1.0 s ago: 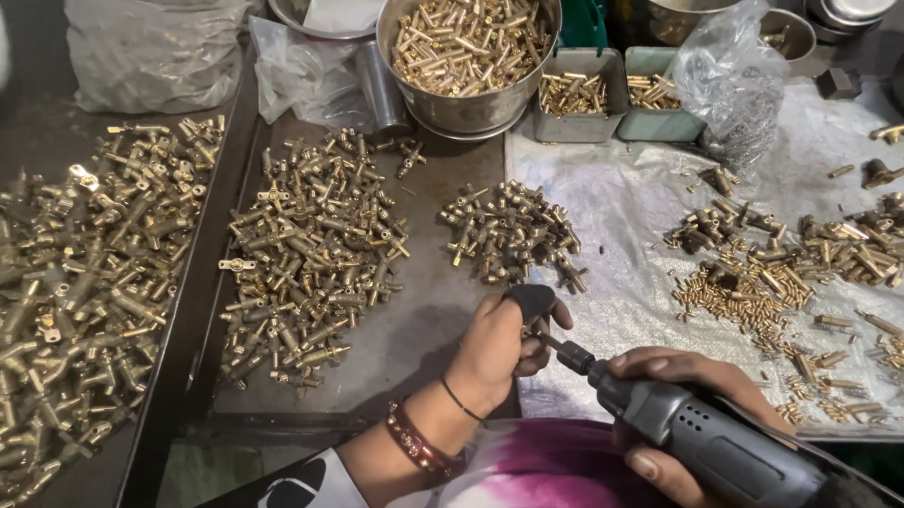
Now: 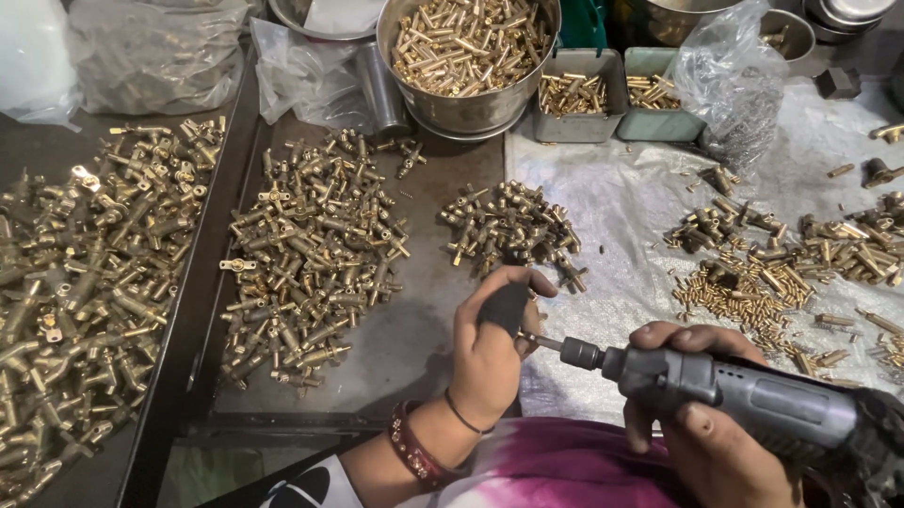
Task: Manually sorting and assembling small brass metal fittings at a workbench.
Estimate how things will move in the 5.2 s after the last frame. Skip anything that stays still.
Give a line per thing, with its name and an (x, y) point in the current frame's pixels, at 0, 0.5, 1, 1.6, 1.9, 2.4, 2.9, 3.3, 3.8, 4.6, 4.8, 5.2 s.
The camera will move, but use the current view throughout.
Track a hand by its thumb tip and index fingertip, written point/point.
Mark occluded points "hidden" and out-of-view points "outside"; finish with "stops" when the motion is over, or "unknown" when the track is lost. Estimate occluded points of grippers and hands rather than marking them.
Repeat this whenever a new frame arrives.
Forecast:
gray electric screwdriver: (742, 399) (751, 388) (746, 409) (727, 421) (700, 435) (700, 432) (703, 431) (702, 426) (721, 422) (731, 431) (733, 431) (704, 469)
brass fitting: (525, 322) (535, 329) (531, 340) hidden hidden hidden hidden hidden hidden hidden hidden hidden
brass fitting: hidden hidden hidden (538, 304) (538, 304) (535, 307) (533, 310) (531, 313) (521, 328) (526, 330) (527, 333) (533, 347)
left hand: (515, 288)/(549, 293) (516, 319)/(550, 298) (516, 311)/(549, 301) (434, 283)/(437, 240) (515, 335)/(520, 297) (534, 351)/(541, 291) (514, 349)/(545, 318) (523, 330)/(537, 308) (526, 294)/(539, 313) (525, 280)/(550, 321) (529, 290)/(555, 320) (540, 308)/(565, 329)
right hand: (699, 417)/(688, 341) (718, 399)/(696, 336) (697, 431)/(686, 351) (652, 439)/(661, 369) (626, 454)/(634, 386) (624, 451)/(632, 384) (625, 446)/(635, 382) (625, 442)/(638, 379) (644, 435)/(664, 356) (654, 446)/(667, 366) (656, 450)/(669, 368) (616, 476)/(640, 406)

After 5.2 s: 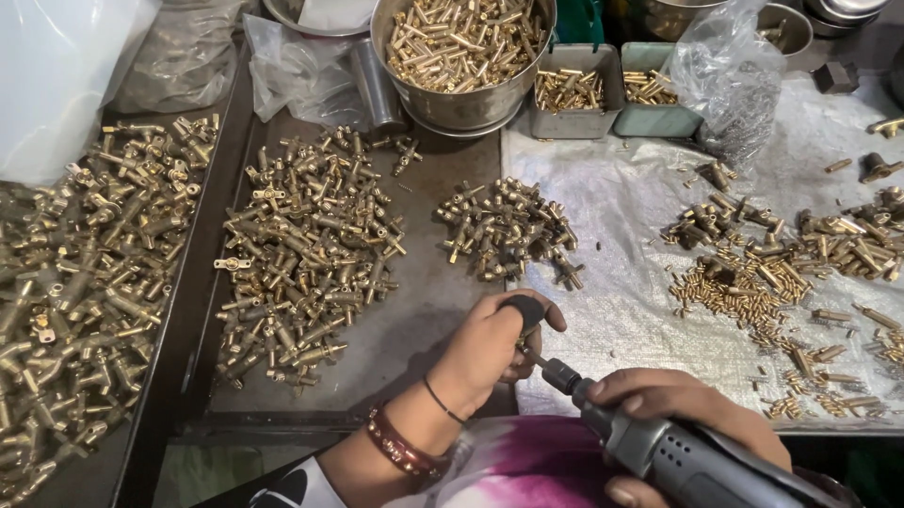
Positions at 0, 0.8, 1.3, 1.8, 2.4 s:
gray electric screwdriver: (692, 466) (690, 476) (681, 461) (673, 460) (670, 463)
left hand: (533, 307)/(557, 327) (535, 316)/(556, 340) (332, 225)/(323, 208) (487, 295)/(477, 238) (471, 313)/(471, 272)
right hand: (605, 474)/(630, 404) (599, 485)/(621, 424) (599, 475)/(621, 411) (596, 479)/(614, 413) (593, 482)/(610, 413)

